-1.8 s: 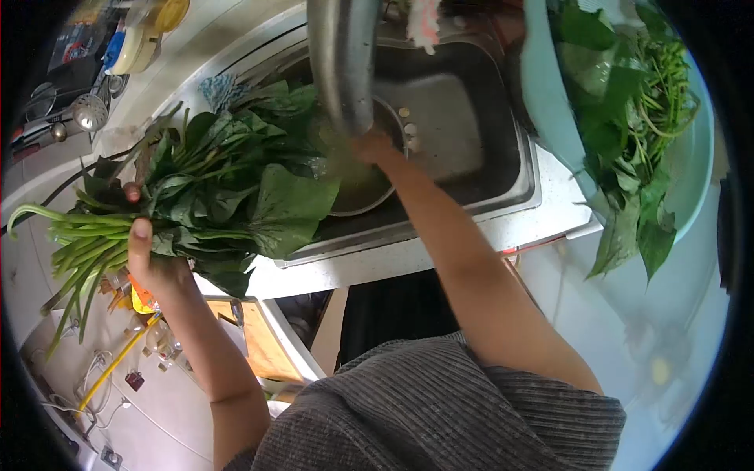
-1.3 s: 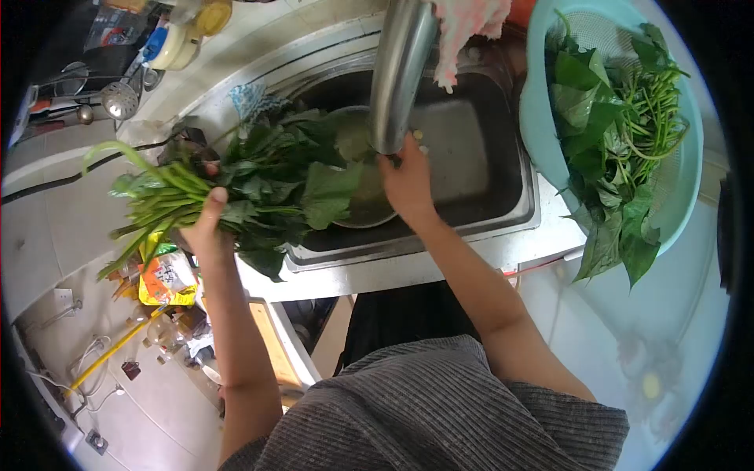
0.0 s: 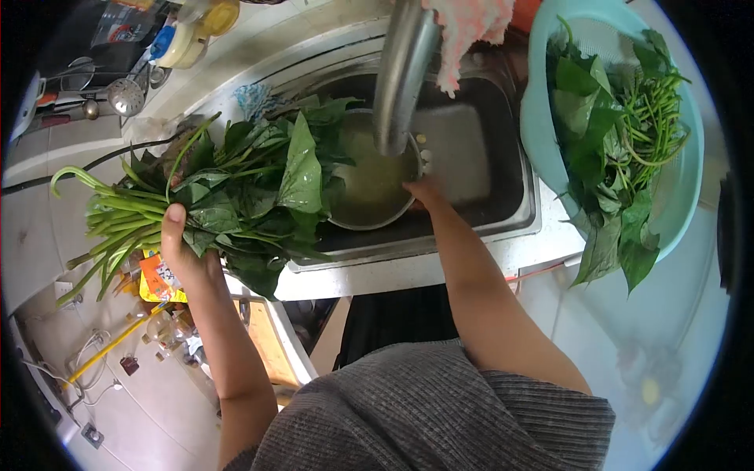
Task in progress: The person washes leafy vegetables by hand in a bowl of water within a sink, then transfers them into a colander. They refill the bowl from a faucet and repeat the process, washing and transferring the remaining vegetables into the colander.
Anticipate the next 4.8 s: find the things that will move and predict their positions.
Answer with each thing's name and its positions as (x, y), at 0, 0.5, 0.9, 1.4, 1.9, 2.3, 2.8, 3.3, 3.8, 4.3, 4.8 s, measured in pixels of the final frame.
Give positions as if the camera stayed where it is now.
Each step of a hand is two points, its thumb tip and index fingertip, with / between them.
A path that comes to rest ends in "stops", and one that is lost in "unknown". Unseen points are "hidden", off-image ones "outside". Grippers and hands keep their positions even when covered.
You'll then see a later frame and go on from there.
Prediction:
bunch of leafy greens: (218, 198) (192, 232) (182, 241) (189, 232) (190, 231) (199, 230) (239, 205) (344, 171) (357, 187) (362, 176) (366, 168)
steel bowl: (363, 168) (364, 161) (398, 157) (395, 154) (386, 150) (389, 150) (385, 152) (361, 173) (355, 163) (365, 163) (362, 167)
long curled green stem: (100, 186) (90, 219) (93, 203) (96, 179) (95, 178) (108, 166) (140, 98) hidden hidden hidden (360, 99)
left hand: (171, 210)/(178, 174) (151, 242)/(155, 212) (144, 243)/(148, 215) (150, 232)/(143, 198) (147, 231)/(150, 197) (159, 227)/(155, 192) (209, 183)/(181, 151) (361, 125)/(333, 124) (397, 159)/(358, 126) (317, 205)/(309, 177) (351, 220)/(343, 200)
right hand: (409, 185)/(414, 181) (405, 194)/(404, 195) (444, 170)/(452, 170) (437, 156)/(436, 120) (430, 142)/(426, 111) (435, 141)/(438, 128) (438, 177)/(444, 178) (417, 193)/(420, 199) (412, 191)/(416, 192) (419, 174)/(424, 171) (418, 130)/(426, 112)

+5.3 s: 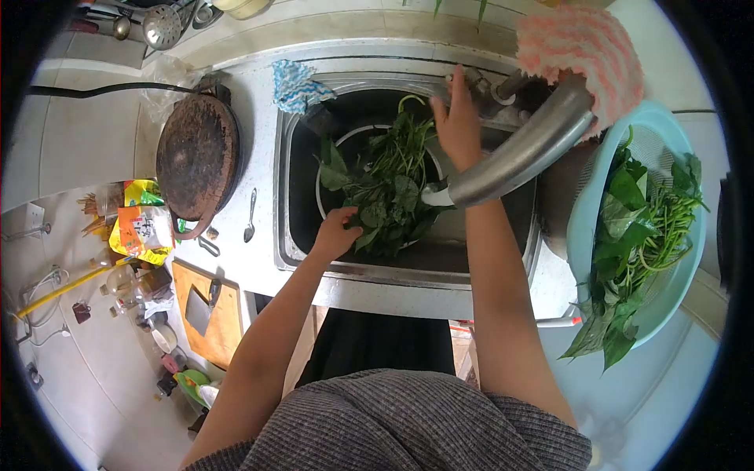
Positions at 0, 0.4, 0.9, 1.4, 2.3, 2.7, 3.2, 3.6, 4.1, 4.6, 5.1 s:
bunch of leafy greens: (383, 179) (391, 173) (397, 179) (384, 182) (375, 168) (374, 171) (372, 173) (368, 172) (367, 169) (374, 171) (360, 177)
long curled green stem: (401, 115) (401, 115) (406, 119) (391, 114) (363, 121) stops
green stem with leaf: hidden hidden hidden hidden hidden (359, 196) (343, 203) (320, 162) (381, 191) hidden hidden
left hand: (360, 232)/(354, 210) (385, 248)/(374, 210) (378, 185)/(372, 159) (376, 186)/(352, 158) (365, 211)/(363, 197) (345, 211)/(344, 197) (340, 207)/(336, 201) (316, 197)/(313, 186) (375, 187)/(379, 186) (343, 222)/(332, 199) (325, 208)/(311, 188)
right hand: (441, 97)/(460, 75) (406, 196)/(428, 184) (400, 176)/(419, 174) (395, 170)/(402, 169) (399, 208)/(409, 198) (366, 217)/(373, 198) (371, 216)/(382, 197) (363, 229)/(378, 206) (354, 246)/(368, 206) (360, 214)/(374, 185) (377, 224)/(384, 202)

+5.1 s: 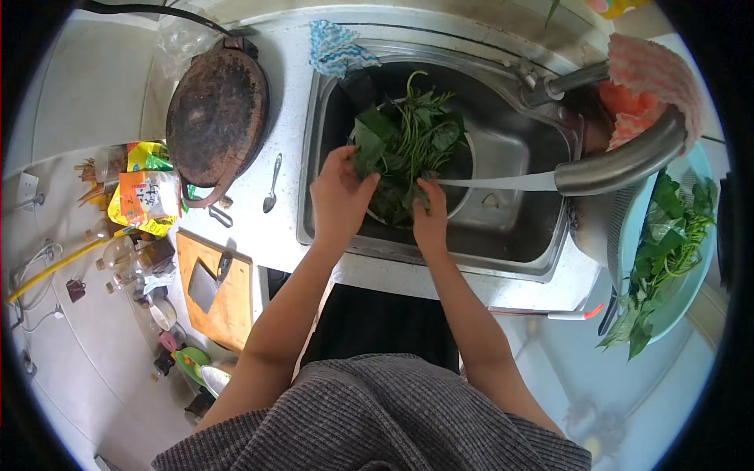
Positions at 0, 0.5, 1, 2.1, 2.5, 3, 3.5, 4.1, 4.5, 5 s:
green stem with broad leaf: hidden hidden hidden hidden (404, 167) (412, 178) (421, 166) (420, 192) (421, 201) hidden
left hand: (373, 179)/(359, 156) (390, 192)/(393, 188) (406, 175)/(403, 165) (377, 202)/(376, 191) (385, 197)/(379, 185) (386, 190)/(379, 154) (382, 189)/(401, 162) (386, 156)/(380, 151) (378, 157)/(379, 145) (388, 155)/(382, 136)
right hand: (413, 202)/(422, 179) (420, 196)/(433, 185) (414, 205)/(428, 192) (394, 166)/(399, 160) (399, 170)/(402, 171) (399, 178)/(401, 181) (411, 172)/(409, 176) (440, 198)/(430, 195) (441, 202)/(432, 194) (406, 181)/(425, 166)

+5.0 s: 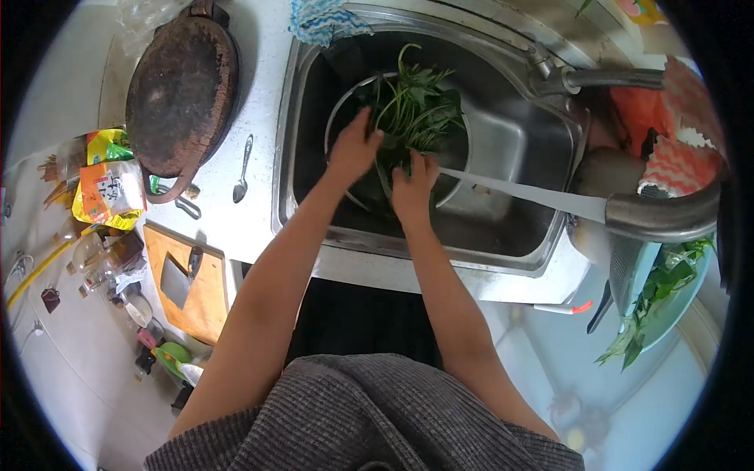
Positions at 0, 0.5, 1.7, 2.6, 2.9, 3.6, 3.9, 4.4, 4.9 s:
bunch of leafy greens: (403, 130) (400, 129) (403, 130) (405, 133) (406, 135) (400, 134) (423, 138) stops
long curled green stem: (401, 68) (401, 68) (401, 68) (393, 103) (386, 134) (175, 172) (236, 157) (321, 144) (346, 160)
left hand: (376, 136)/(369, 114) (368, 150)/(365, 139) (372, 127)/(369, 118) (387, 111)/(381, 105) (378, 117)/(381, 106) (66, 223)/(26, 214) (149, 167)/(115, 135) (282, 178)/(287, 155) (359, 131)/(350, 107)
right hand: (396, 166)/(418, 150) (399, 187)/(413, 183) (396, 171)/(404, 148) (382, 160)/(397, 142) (384, 171)/(395, 151) (388, 196)/(401, 177) (390, 165)/(385, 139) (393, 126)/(386, 141) (412, 117)/(412, 104)

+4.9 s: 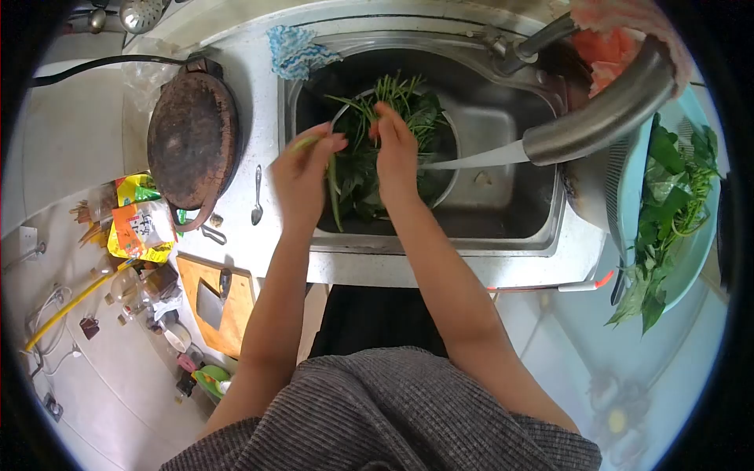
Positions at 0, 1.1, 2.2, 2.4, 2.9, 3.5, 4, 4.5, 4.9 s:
bunch of leafy greens: (395, 135) (403, 148) (400, 145) (405, 148) (402, 144) (408, 146) (402, 144) (399, 141) (405, 148)
left hand: (331, 144)/(323, 127) (389, 139)/(372, 121) (393, 187)/(381, 134) (388, 184)/(385, 141) (394, 158)/(364, 146) (399, 166)/(392, 147) (401, 169)/(390, 146) (387, 157)/(376, 139) (401, 171)/(392, 154)
right hand: (382, 124)/(382, 113) (417, 147)/(436, 153) (408, 164)/(420, 149) (415, 169)/(421, 158) (423, 159)/(435, 145) (424, 169)/(428, 150) (416, 170)/(419, 140) (414, 160)/(420, 137) (415, 167)/(418, 144)

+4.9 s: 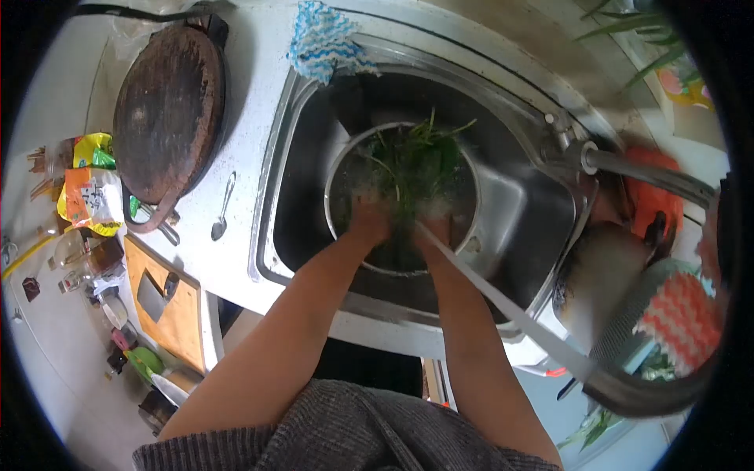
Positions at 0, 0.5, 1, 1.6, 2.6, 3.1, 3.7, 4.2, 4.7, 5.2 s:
bunch of leafy greens: (404, 188) (407, 186) (412, 184) (410, 193) (400, 208) (408, 205) (406, 197) (406, 197) (400, 200) (408, 200)
left hand: (394, 217)/(389, 194) (393, 219)/(391, 186) (415, 190)/(380, 151) (389, 188)/(408, 159) (417, 176)/(418, 155) (409, 194)/(420, 170) (395, 201)/(406, 181) (403, 194)/(408, 168) (409, 179)/(393, 166) (401, 199)/(383, 154)
right hand: (409, 215)/(420, 190) (411, 223)/(430, 194) (436, 190)/(450, 176) (419, 201)/(425, 179) (430, 177)/(432, 164) (415, 194)/(424, 176) (415, 201)/(426, 176) (419, 207)/(432, 181) (415, 185)/(427, 170) (444, 213)/(464, 189)

